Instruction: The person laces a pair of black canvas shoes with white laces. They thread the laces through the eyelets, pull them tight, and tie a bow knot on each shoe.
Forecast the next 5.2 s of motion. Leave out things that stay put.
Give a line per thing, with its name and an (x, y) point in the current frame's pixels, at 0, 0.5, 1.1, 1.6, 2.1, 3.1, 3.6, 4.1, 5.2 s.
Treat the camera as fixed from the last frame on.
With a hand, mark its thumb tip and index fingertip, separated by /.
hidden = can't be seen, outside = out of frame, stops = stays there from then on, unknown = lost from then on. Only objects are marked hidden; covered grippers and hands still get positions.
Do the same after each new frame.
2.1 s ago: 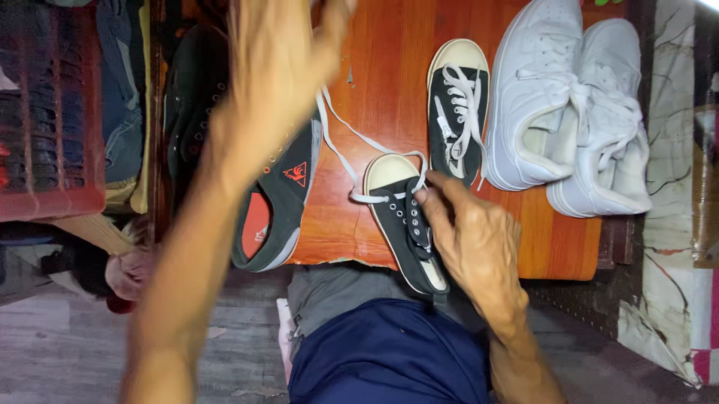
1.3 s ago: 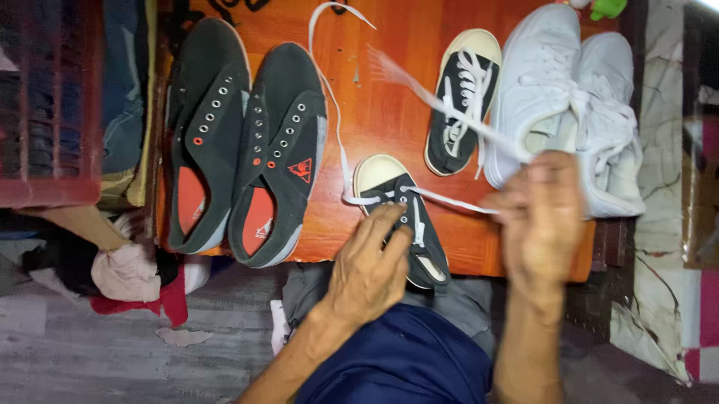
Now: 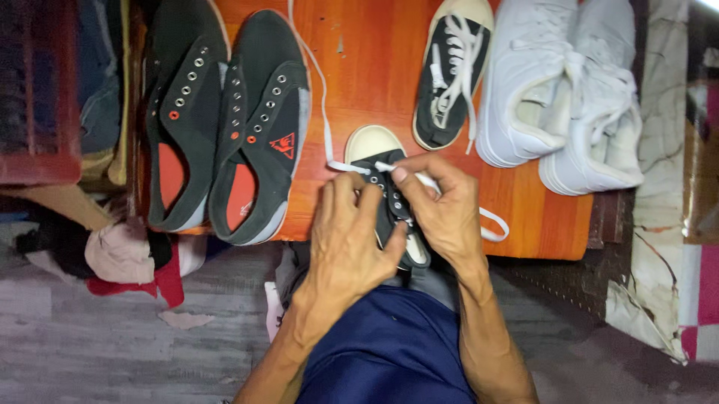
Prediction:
small black canvas shoe with cream toe cap: (391, 196) (386, 199) (385, 196) (380, 195) (376, 192) (374, 194) (371, 197) (369, 200) (382, 195)
white shoelace: (382, 167) (395, 171) (390, 166) (381, 164) (378, 162) (363, 163) (360, 159) (362, 161) (383, 168)
left hand: (395, 223)/(378, 194) (360, 212)/(359, 199) (373, 160)/(360, 157) (359, 147)/(351, 154) (362, 183)/(352, 182) (368, 222)/(359, 191) (348, 189)/(343, 181) (348, 183)/(350, 183) (360, 175)/(353, 157)
right hand: (400, 174)/(397, 173) (425, 176)/(420, 179) (415, 173)/(422, 171) (432, 161)/(439, 168) (433, 162)/(435, 156) (397, 158)/(402, 156) (378, 181)/(381, 174) (372, 180)/(377, 169) (459, 185)/(454, 174)

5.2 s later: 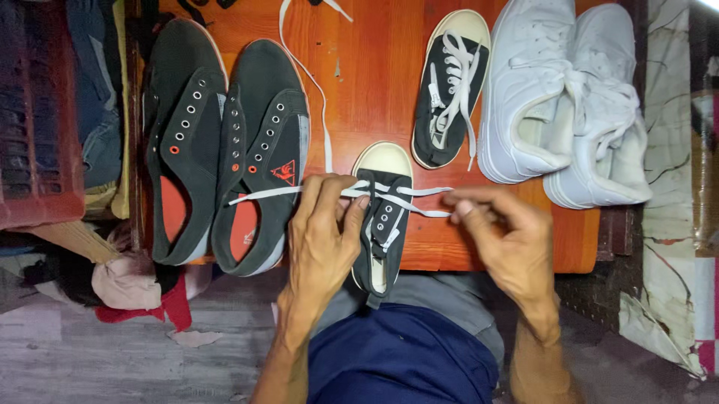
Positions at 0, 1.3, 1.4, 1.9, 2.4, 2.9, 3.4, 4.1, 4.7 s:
white shoelace: (382, 190) (369, 188) (370, 185) (380, 192) (366, 190) (357, 197) (359, 198) (361, 195) (364, 194)
left hand: (359, 198)/(351, 180) (223, 178)/(208, 173) (261, 185)/(242, 169) (355, 202)/(351, 195) (350, 196)/(337, 180) (333, 205)/(334, 188) (367, 206)/(359, 189) (363, 199)/(356, 200) (356, 211)/(357, 197)
right hand: (461, 205)/(455, 193) (468, 179)/(471, 168) (462, 184)/(464, 173) (401, 202)/(408, 174) (411, 195)/(409, 178) (383, 208)/(384, 187) (385, 195)/(388, 188) (381, 201)/(384, 191) (379, 201)/(384, 190)

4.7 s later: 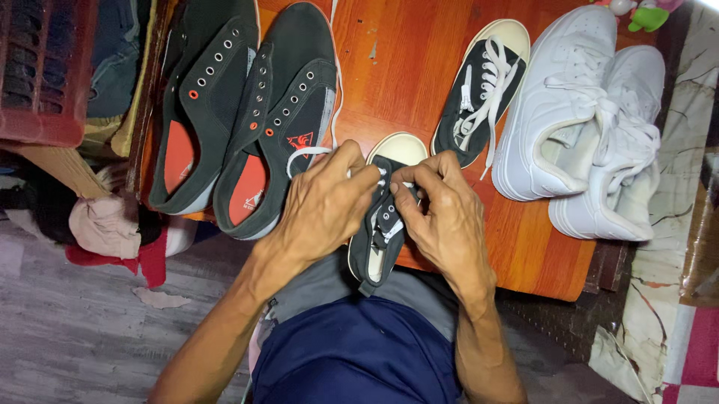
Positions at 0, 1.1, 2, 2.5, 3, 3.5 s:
white shoelace: (380, 176) (380, 164) (371, 158) (364, 165) (395, 164) (421, 174)
left hand: (368, 192)/(372, 178) (340, 152)/(351, 128) (378, 170)/(371, 153) (336, 144)/(335, 132) (381, 171)/(368, 134) (388, 182)/(380, 162)
right hand: (393, 186)/(399, 177) (390, 187)/(394, 163) (392, 179)/(391, 164) (401, 170)/(393, 159) (371, 196)/(366, 159) (452, 162)/(431, 161)

